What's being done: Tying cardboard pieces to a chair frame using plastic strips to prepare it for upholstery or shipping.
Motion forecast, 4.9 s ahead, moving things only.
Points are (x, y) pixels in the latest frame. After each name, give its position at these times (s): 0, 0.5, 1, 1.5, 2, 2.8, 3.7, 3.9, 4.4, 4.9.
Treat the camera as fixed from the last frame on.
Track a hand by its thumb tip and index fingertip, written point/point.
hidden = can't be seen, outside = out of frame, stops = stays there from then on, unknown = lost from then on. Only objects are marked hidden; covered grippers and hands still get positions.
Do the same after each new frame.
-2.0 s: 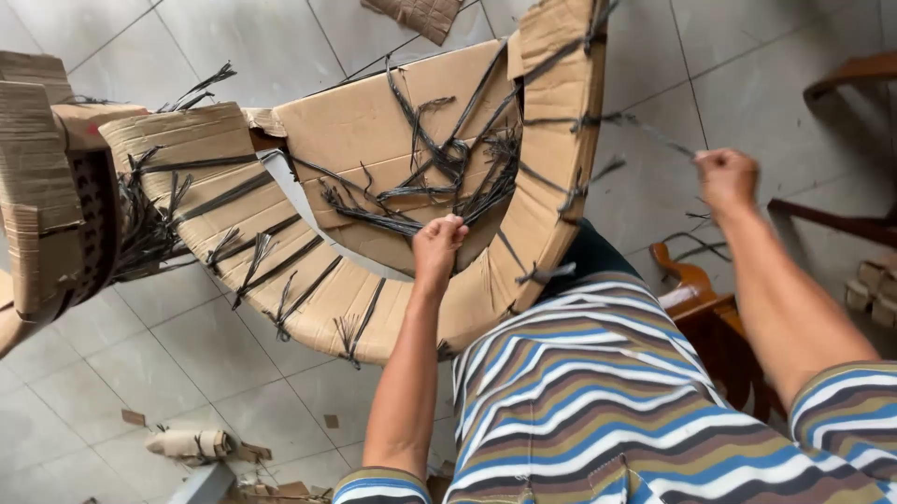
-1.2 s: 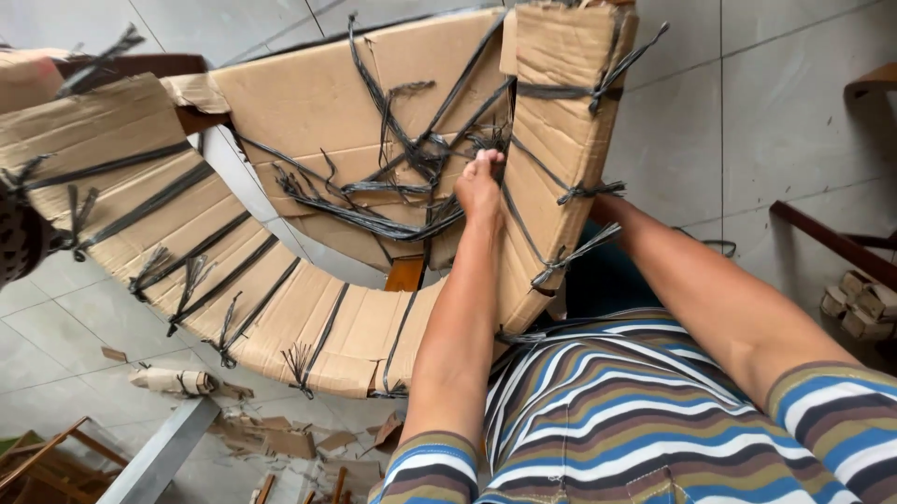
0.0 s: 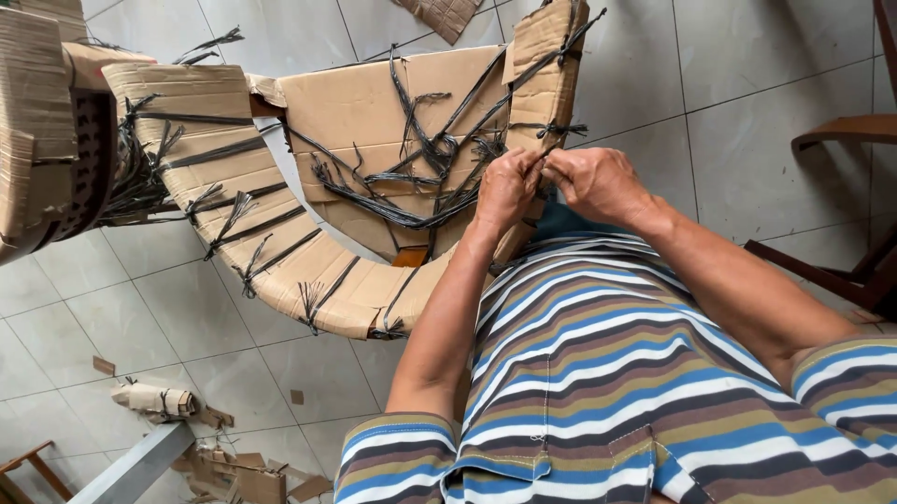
dark plastic strip: (541, 160) (540, 146) (548, 142) (549, 150) (539, 152) (530, 156) (534, 157) (541, 153) (558, 163) (564, 157)
left hand: (544, 161)/(546, 162) (551, 156)/(549, 163) (547, 148)/(544, 152) (533, 136)/(530, 152) (532, 138)/(535, 151) (522, 130)/(519, 154) (537, 163)/(528, 169) (539, 161)/(521, 172) (533, 151)/(547, 158) (555, 162)/(556, 148)
right hand: (547, 170)/(562, 179) (541, 140)/(548, 143) (558, 131)/(565, 143) (564, 128)/(571, 150) (541, 165)/(547, 147) (546, 155)/(542, 147) (538, 151)/(539, 162) (553, 142)/(566, 148) (574, 154)/(574, 167) (579, 150)/(585, 162)

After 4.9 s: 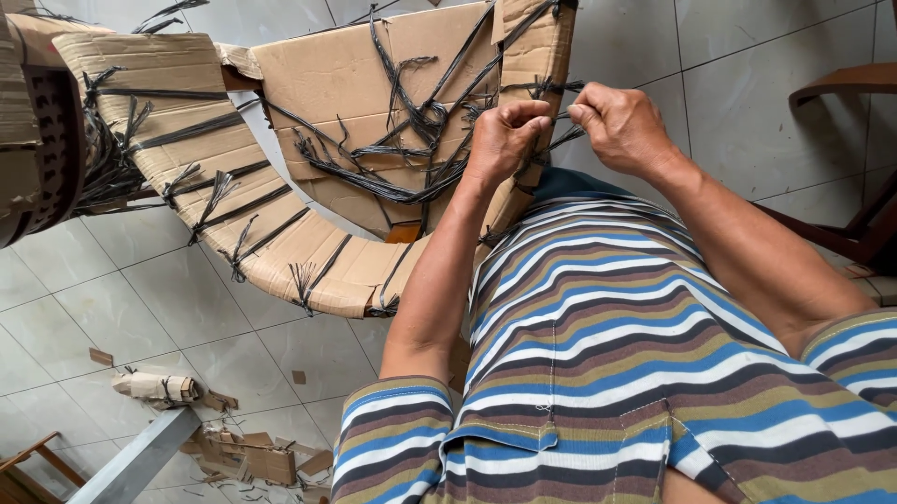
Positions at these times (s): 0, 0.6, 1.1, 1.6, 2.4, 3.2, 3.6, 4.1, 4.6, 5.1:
dark plastic strip: (558, 116) (547, 107) (542, 103) (548, 112) (541, 104) (523, 120) (543, 115) (546, 118) (547, 117) (559, 115)
left hand: (549, 122)/(549, 107) (549, 119)/(543, 123) (546, 110)/(545, 115) (545, 106)/(539, 106) (542, 112)/(521, 83) (514, 113)/(510, 136) (508, 107)/(523, 113) (518, 107)/(522, 102) (528, 122)/(518, 139) (539, 108)/(545, 120)
right hand: (574, 107)/(581, 121) (554, 115)/(536, 97) (557, 107)/(562, 116) (563, 112)/(566, 122) (548, 104)/(551, 110) (532, 102)/(533, 110) (579, 90)/(592, 97) (577, 92)/(583, 96) (592, 88)/(599, 91) (583, 98)/(587, 102)

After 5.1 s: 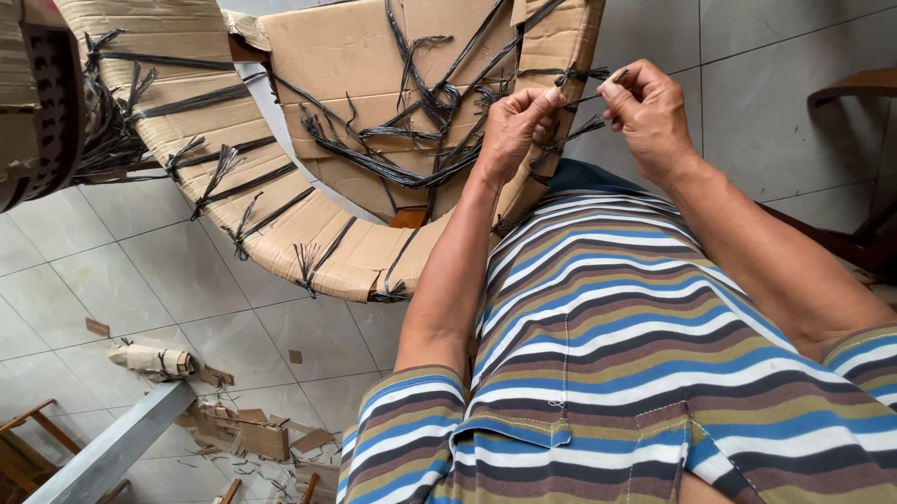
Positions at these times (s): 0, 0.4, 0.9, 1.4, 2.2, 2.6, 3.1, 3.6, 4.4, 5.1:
dark plastic strip: (577, 101) (561, 87) (560, 95) (551, 87) (551, 83) (546, 83) (552, 86) (556, 89) (546, 88) (546, 88)
left hand: (557, 92)/(562, 105) (570, 97)/(565, 102) (564, 106)/(556, 111) (562, 89)/(547, 105) (552, 103)/(532, 67) (546, 103)/(529, 82) (544, 96)/(545, 80) (557, 103)/(550, 101) (490, 172)/(483, 163) (408, 325)/(441, 303)
right hand: (603, 84)/(608, 89) (567, 79)/(558, 72) (573, 86)/(553, 84) (572, 92)/(562, 95) (556, 91)/(564, 95) (557, 89)/(552, 93) (559, 90)/(560, 103) (558, 89)/(558, 105) (657, 112)/(658, 126) (570, 191)/(572, 196)

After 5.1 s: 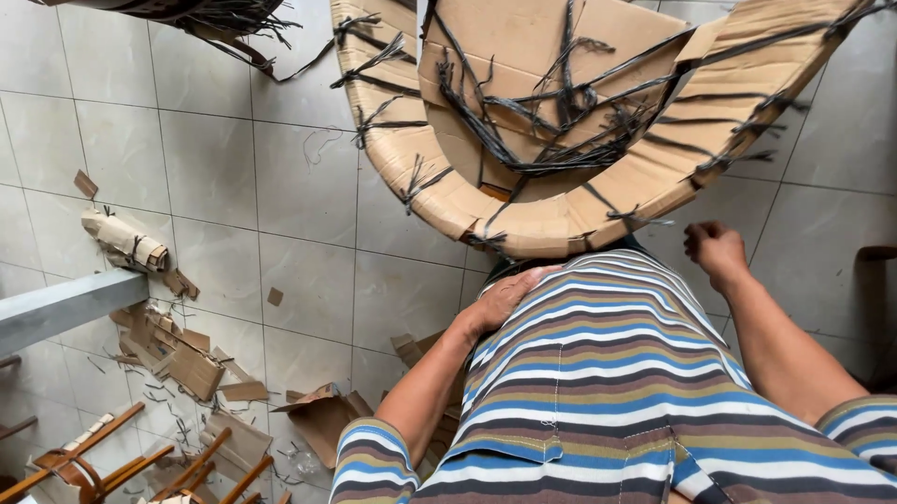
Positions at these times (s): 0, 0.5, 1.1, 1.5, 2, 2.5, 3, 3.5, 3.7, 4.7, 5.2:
dark plastic strip: hidden hidden hidden hidden hidden hidden hidden hidden hidden (496, 38) (482, 110)
bundle of loose dark plastic strips: (512, 160) (512, 160) (512, 160) (512, 160) (512, 160) (500, 152) (486, 112) (527, 93) (526, 90) (514, 123) (514, 123)
left hand: (538, 269)/(564, 267) (438, 315)/(447, 316) (406, 245)/(392, 240) (396, 157)/(356, 160) (392, 148)/(361, 156) (396, 148)/(361, 155) (396, 146)/(362, 153) (393, 142)/(362, 152) (394, 142)/(362, 151) (399, 148)/(364, 154) (394, 164)/(362, 159)
right hand: (690, 225)/(686, 231) (667, 231)/(658, 216) (661, 234)/(650, 225) (643, 245)/(655, 271) (540, 111)/(540, 117) (509, 168)/(516, 151) (498, 123)/(497, 132) (559, 107)/(552, 103) (558, 106)/(548, 92) (533, 54)/(529, 66) (503, 151)/(499, 142)

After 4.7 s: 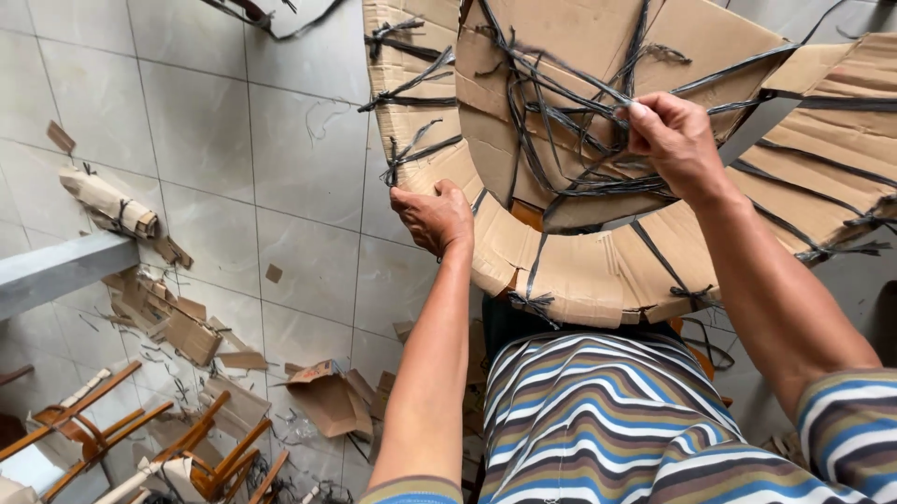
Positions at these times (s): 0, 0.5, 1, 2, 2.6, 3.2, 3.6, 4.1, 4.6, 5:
dark plastic strip: (582, 77) (556, 174) (422, 287) (451, 245) (517, 152) (509, 137) (471, 183) (395, 226) stops
left hand: (439, 189)/(396, 190) (432, 205)/(393, 193) (408, 238)/(427, 255) (383, 204)/(398, 206) (390, 194)/(398, 191) (437, 211)/(447, 208) (365, 222)/(359, 239) (365, 228)/(382, 226) (400, 232)/(403, 237) (395, 237)/(399, 239)
right hand: (630, 107)/(620, 118) (577, 228)/(571, 212) (441, 321)/(435, 322) (517, 287)/(509, 289) (524, 177)/(525, 172) (482, 163)/(482, 171) (511, 175)/(524, 189) (412, 229)/(420, 234) (385, 232)/(396, 235) (397, 216)/(400, 225)

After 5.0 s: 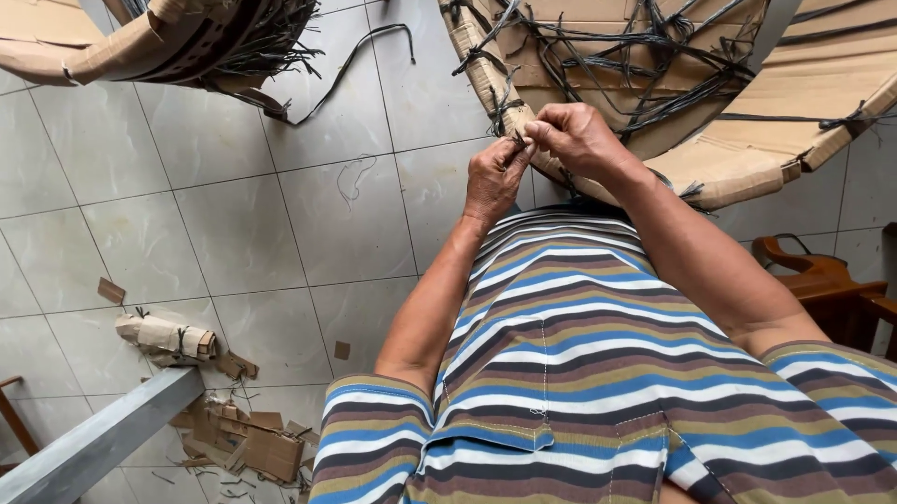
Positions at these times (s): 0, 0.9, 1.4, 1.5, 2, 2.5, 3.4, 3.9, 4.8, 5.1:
left hand: (534, 143)/(536, 147) (510, 121)/(519, 136) (510, 121)/(517, 139) (506, 124)/(515, 140) (534, 163)/(520, 147) (510, 177)/(502, 188) (512, 153)/(511, 141) (511, 155)/(514, 149) (512, 167)/(512, 178) (512, 146)/(519, 156)
right hand: (528, 124)/(530, 137) (522, 148)/(525, 132) (510, 148)/(521, 137) (514, 147)/(521, 142) (531, 141)/(526, 144) (543, 113)/(559, 117) (548, 116)/(558, 133) (560, 107)/(564, 130) (569, 94)/(561, 112) (569, 98)/(560, 113)

